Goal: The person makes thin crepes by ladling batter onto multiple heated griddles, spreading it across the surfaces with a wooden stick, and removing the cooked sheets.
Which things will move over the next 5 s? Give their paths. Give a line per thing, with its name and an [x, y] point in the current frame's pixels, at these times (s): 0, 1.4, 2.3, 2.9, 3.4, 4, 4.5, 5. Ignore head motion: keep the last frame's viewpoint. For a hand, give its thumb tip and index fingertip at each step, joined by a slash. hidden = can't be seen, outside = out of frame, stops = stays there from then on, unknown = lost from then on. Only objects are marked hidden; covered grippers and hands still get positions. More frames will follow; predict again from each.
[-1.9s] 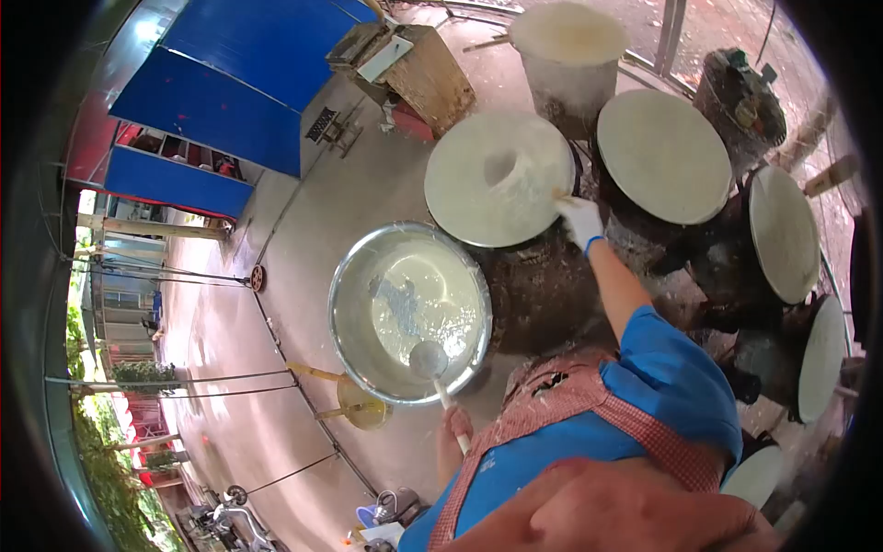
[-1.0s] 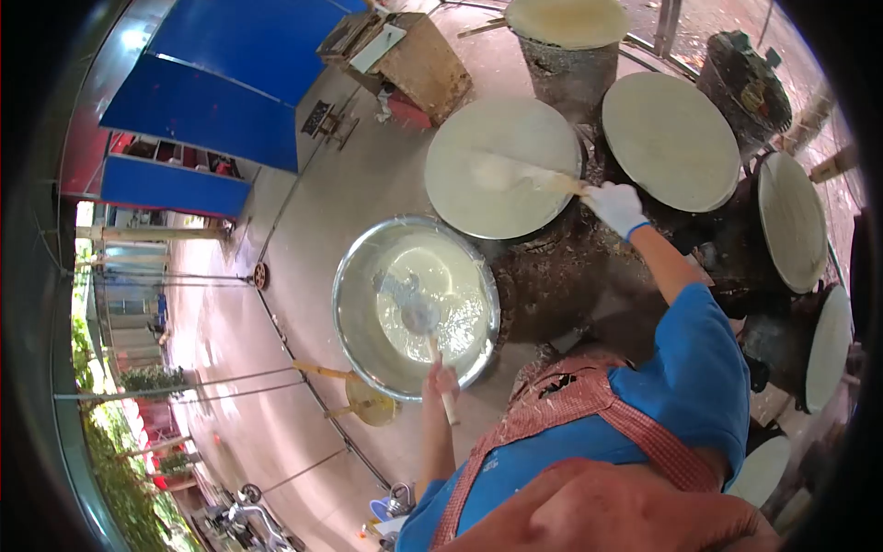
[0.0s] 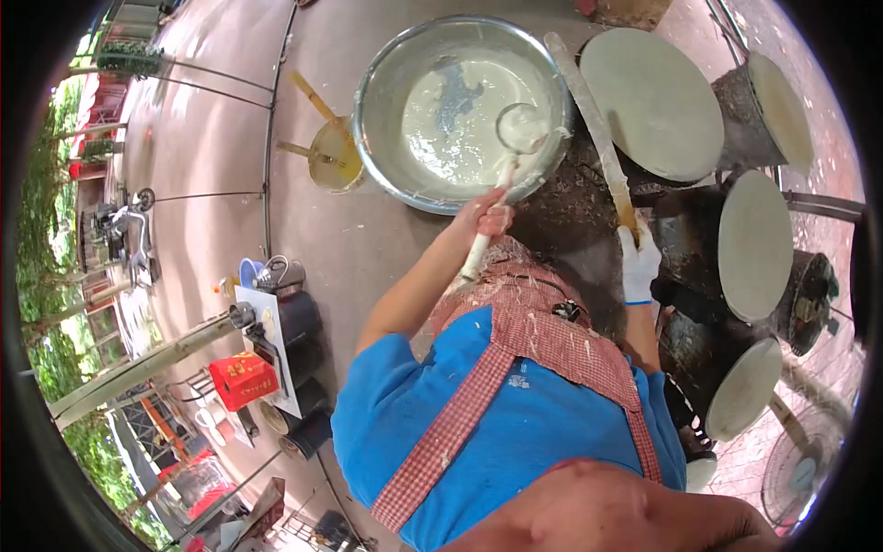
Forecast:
metal ladle with long handle: [504, 179] [414, 139] [375, 64] [538, 392] [425, 517] [421, 528] [486, 482] [482, 484]
long flat wooden spreading stick: [602, 141] [468, 187] [490, 169] [497, 416] [360, 474] [384, 495] [369, 497] [410, 500]
left hand: [498, 185]/[492, 207] [417, 146]/[405, 156] [354, 84]/[383, 71] [520, 380]/[536, 389] [420, 512]/[427, 510] [427, 510]/[426, 525] [488, 469]/[490, 486] [480, 469]/[485, 486]
right hand: [625, 227]/[639, 213] [471, 248]/[490, 260] [477, 261]/[488, 263] [430, 419]/[435, 415] [332, 441]/[331, 433] [367, 467]/[366, 464] [371, 480]/[370, 475] [391, 479]/[395, 476]

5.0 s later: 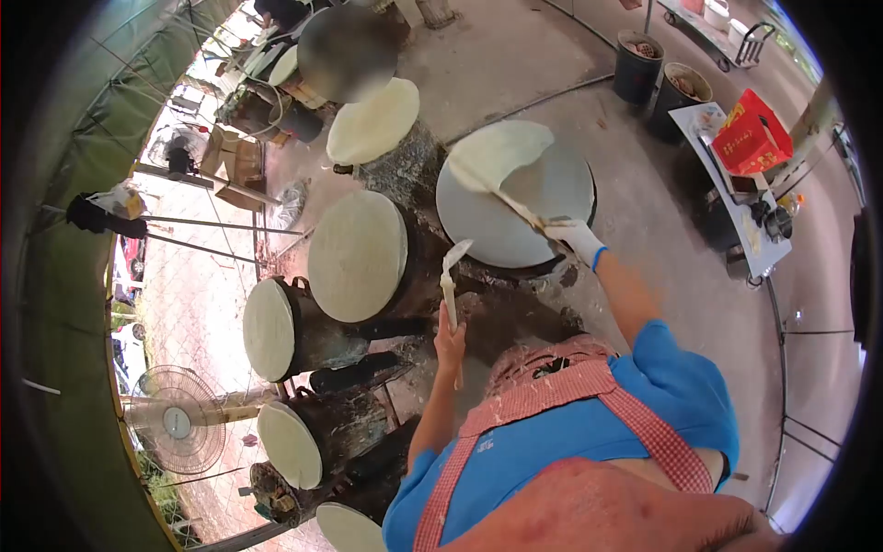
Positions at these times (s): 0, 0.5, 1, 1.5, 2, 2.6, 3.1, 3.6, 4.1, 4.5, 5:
metal ladle with long handle: [450, 301] [455, 304] [457, 350] [463, 380] [474, 402] [460, 420] [438, 429] [436, 436] [446, 417] [459, 398] [463, 405]
long flat wooden spreading stick: [513, 204] [545, 176] [526, 165] [497, 189] [499, 204] [566, 226] [525, 280] [563, 248] [555, 223] [564, 221] [564, 166]
left hand: [466, 324]/[444, 300] [469, 326]/[446, 307] [482, 362]/[454, 349] [487, 389]/[463, 385] [498, 402]/[473, 402] [483, 425]/[463, 420] [454, 438]/[437, 427] [452, 451]/[441, 441] [459, 428]/[460, 443] [465, 409]/[466, 425] [474, 412]/[476, 424]
right hand: [558, 229]/[554, 231] [580, 191]/[577, 194] [561, 167]/[555, 168] [553, 178]/[549, 183] [557, 174]/[559, 177] [637, 206]/[631, 209] [566, 323]/[567, 313] [590, 302]/[596, 295] [581, 265]/[582, 257] [587, 257]/[591, 253] [587, 206]/[583, 204]

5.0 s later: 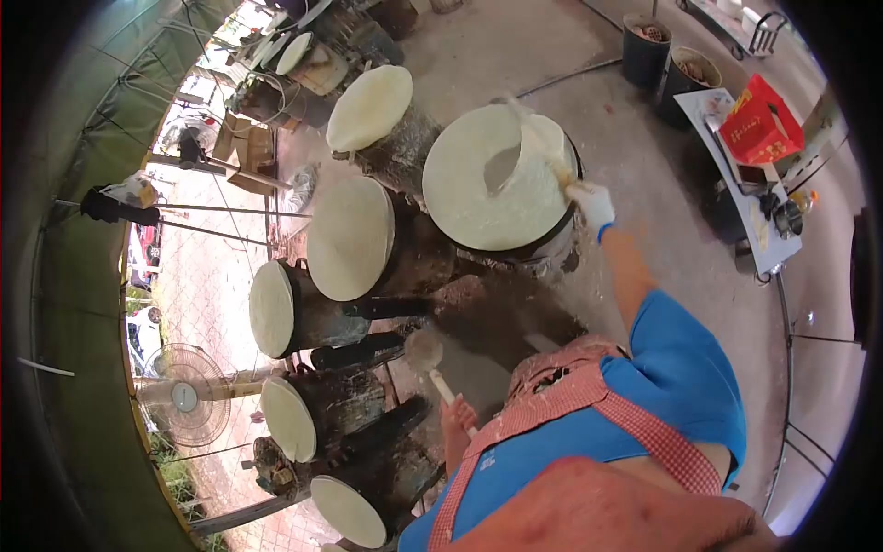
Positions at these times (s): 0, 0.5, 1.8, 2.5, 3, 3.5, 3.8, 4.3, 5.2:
metal ladle with long handle: [440, 384] [428, 386] [439, 317] [365, 419] [306, 479] [306, 463] [306, 471] [311, 475] [338, 510]
long flat wooden spreading stick: [546, 149] [521, 215] [503, 257] [323, 343] [300, 417] [301, 441] [300, 430] [306, 449] [299, 445]
left hand: [451, 392]/[452, 403] [431, 391]/[431, 404] [440, 320]/[446, 320] [365, 417]/[373, 423] [305, 476]/[314, 480] [304, 457]/[310, 459] [304, 467]/[311, 469] [309, 471]/[315, 473] [341, 514]/[335, 505]
right hand: [569, 190]/[567, 187] [560, 260]/[561, 256] [562, 307]/[558, 291] [360, 333]/[362, 323] [325, 406]/[326, 401] [315, 430]/[317, 426] [317, 423]/[319, 416] [319, 443]/[320, 436] [310, 434]/[309, 427]

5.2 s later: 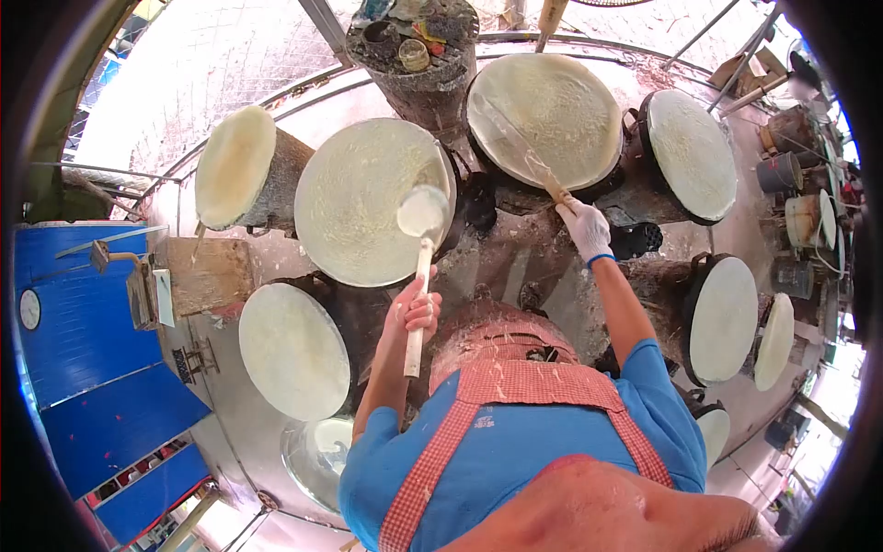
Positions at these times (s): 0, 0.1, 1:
metal ladle with long handle: [422, 270] [432, 278] [614, 302]
long flat wooden spreading stick: [527, 155] [525, 158] [715, 314]
left hand: [416, 278]/[433, 265] [425, 286]/[441, 276] [605, 305]/[616, 306]
right hand: [561, 208]/[566, 197] [556, 210]/[560, 199] [709, 336]/[711, 336]

